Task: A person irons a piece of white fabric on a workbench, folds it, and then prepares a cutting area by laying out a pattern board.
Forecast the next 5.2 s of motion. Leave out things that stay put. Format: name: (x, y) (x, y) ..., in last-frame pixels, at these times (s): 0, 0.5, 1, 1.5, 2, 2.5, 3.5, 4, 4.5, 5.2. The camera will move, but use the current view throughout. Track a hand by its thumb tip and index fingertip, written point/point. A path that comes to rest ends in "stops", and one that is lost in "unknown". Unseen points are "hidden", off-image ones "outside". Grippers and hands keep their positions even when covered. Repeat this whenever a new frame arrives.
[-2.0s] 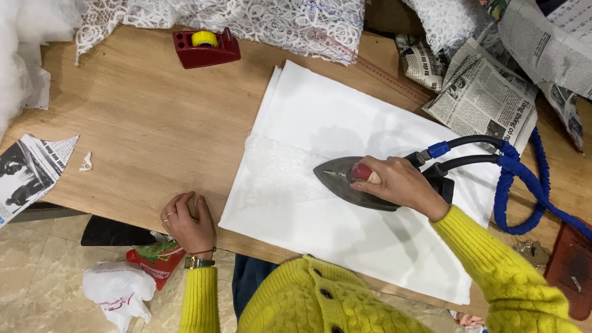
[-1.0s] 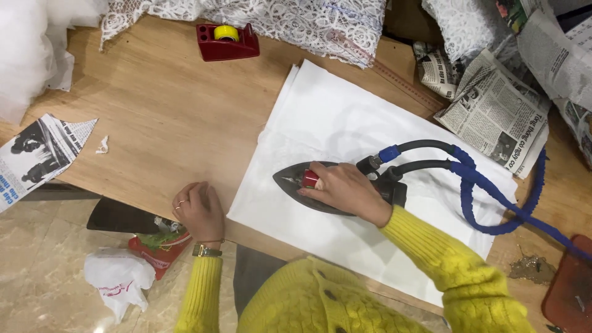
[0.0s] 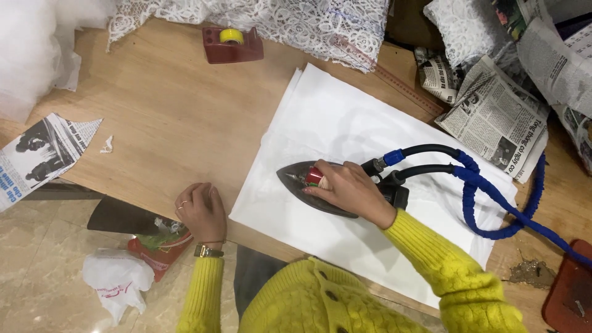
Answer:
steam iron with red handle: (337, 188) (354, 172) (373, 223) (396, 250) (405, 235) (399, 201) (316, 171) (314, 191) (313, 190) (318, 182)
left hand: (213, 191)/(208, 186) (213, 190)/(207, 186) (211, 189)/(206, 186) (217, 188)/(211, 182) (300, 211)/(300, 186) (270, 190)/(257, 173) (246, 204)/(242, 198) (214, 196)/(211, 189) (212, 196)/(207, 188) (212, 195)/(210, 192)
right hand: (307, 194)/(315, 174) (324, 160)/(338, 152) (347, 232)/(358, 214) (369, 251)/(384, 236) (384, 226)/(399, 210) (374, 198)/(386, 185) (281, 160)/(296, 152) (281, 197)/(288, 180) (280, 199)/(290, 179) (283, 178)/(300, 165)

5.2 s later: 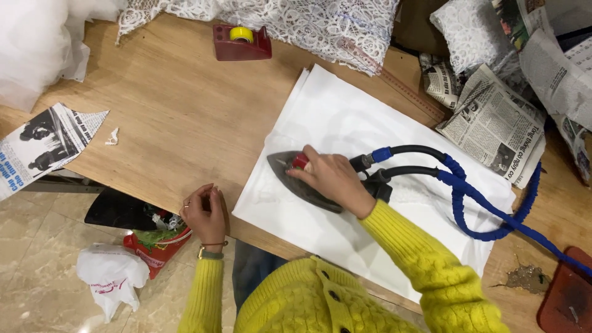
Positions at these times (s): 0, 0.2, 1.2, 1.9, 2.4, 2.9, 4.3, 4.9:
steam iron with red handle: (322, 181) (326, 166) (402, 248) (400, 185) (399, 170) (396, 170) (377, 245) (328, 230)
small cut piece of white lace: hidden hidden (211, 146) (143, 131) stops
left hand: (215, 191)/(213, 188) (240, 191)/(237, 183) (143, 143)/(143, 139) (277, 184)/(268, 161) (321, 158)/(317, 134) (296, 108)/(314, 102) (253, 208)/(253, 186) (238, 200)/(236, 187)
right hand: (289, 176)/(304, 164) (295, 148)/(310, 141) (379, 245)/(392, 232) (379, 168)/(395, 162) (381, 149)/(399, 145) (380, 149)/(398, 144) (351, 253)/(360, 232) (297, 234)/(312, 216)

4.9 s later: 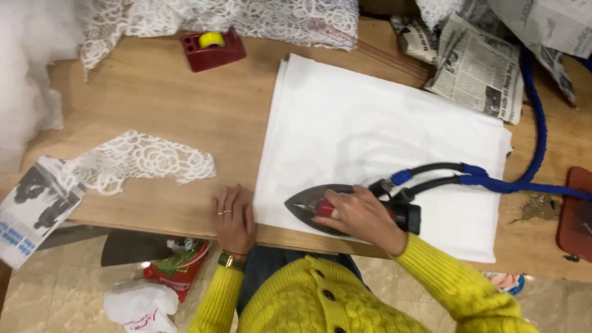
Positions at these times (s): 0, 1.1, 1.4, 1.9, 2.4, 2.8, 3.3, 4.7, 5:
steam iron with red handle: (347, 211) (318, 214) (319, 207) (334, 155) (334, 193) (333, 175) (336, 113) (435, 233) (434, 224)
plain white fabric: (381, 159) (381, 159) (381, 159) (381, 159) (381, 159) (381, 159) (381, 159) (336, 170) (318, 176)
left hand: (251, 205)/(245, 192) (218, 212)/(219, 198) (217, 213)/(219, 199) (219, 212)/(222, 199) (228, 209)/(229, 198) (243, 217)/(239, 200) (240, 213)/(239, 203) (211, 196)/(202, 196) (288, 206)/(274, 185)
right hand: (318, 222)/(328, 202) (286, 232)/(295, 210) (285, 217)/(298, 197) (300, 138)/(320, 130) (298, 193)/(315, 176) (296, 170)/(317, 153) (304, 82)/(329, 74) (416, 231)/(423, 204) (413, 224)/(420, 197)

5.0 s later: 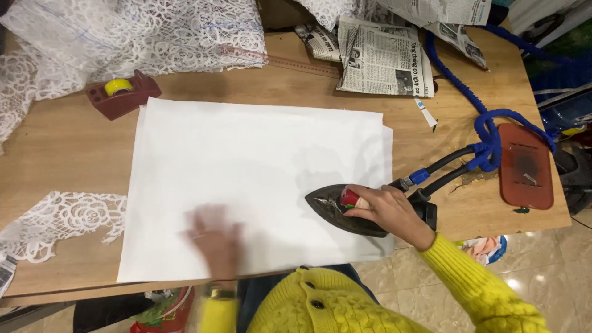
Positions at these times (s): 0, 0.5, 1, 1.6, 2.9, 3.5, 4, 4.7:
steam iron with red handle: (365, 209) (355, 152) (349, 163) (326, 144) (356, 165) (348, 146) (347, 160) (371, 224)
left hand: (238, 226)/(219, 209) (300, 246)/(293, 216) (250, 257)/(223, 239) (279, 238)/(250, 214) (172, 259)/(130, 259) (222, 272)/(199, 250) (252, 230)/(233, 209) (250, 233)/(229, 208)
right hand: (346, 214)/(349, 187) (334, 137)/(350, 127) (326, 153)/(342, 145) (300, 129)/(319, 120) (331, 156)/(351, 144) (328, 129)/(347, 118) (326, 150)/(343, 134) (365, 229)/(363, 220)

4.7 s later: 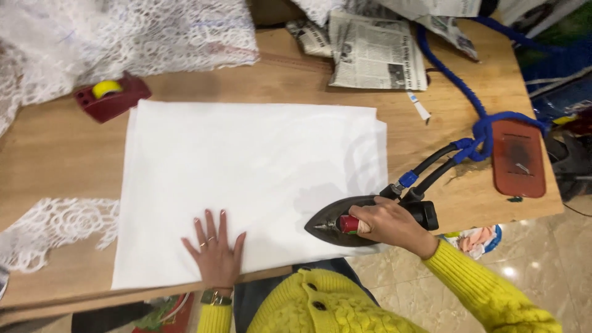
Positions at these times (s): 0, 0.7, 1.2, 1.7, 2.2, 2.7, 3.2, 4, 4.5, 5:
steam iron with red handle: (365, 220) (526, 187) (531, 178) (488, 182) stops
plain white fabric: (252, 190) (252, 190) (252, 190) (252, 190) (252, 188) (260, 192) (239, 200) (328, 201) (328, 108) (259, 76)
left hand: (245, 234)/(222, 209) (240, 232)/(215, 210) (241, 235)/(217, 212) (210, 213)/(191, 198) (159, 139)/(132, 122) (142, 145)/(145, 132) (207, 202)/(214, 193) (193, 235)/(203, 227) (70, 83)/(50, 66) unknown
right hand: (360, 225)/(357, 217) (524, 182)/(522, 164) (508, 172)/(523, 151) (348, 113)/(349, 99) (363, 154)/(361, 153) (368, 174)/(363, 170) (245, 229)/(251, 182) unknown

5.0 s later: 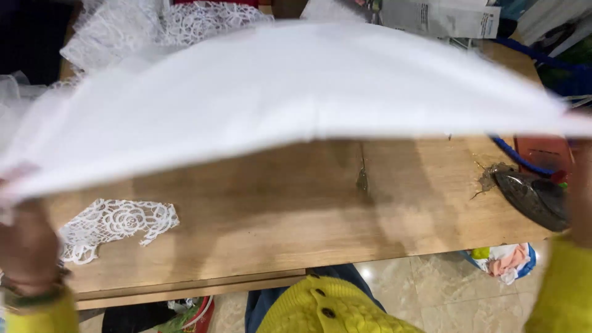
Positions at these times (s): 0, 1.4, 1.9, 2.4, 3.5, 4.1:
plain white fabric: (296, 93) (330, 167) (324, 166) (315, 159) (261, 65) (286, 135)
red tape dispenser with yellow tape: (164, 114) (164, 114) (146, 115) (100, 128) stops
right hand: (544, 150)/(548, 136) (437, 208)/(440, 202) (436, 211)/(438, 203) (468, 214)/(453, 217) unknown

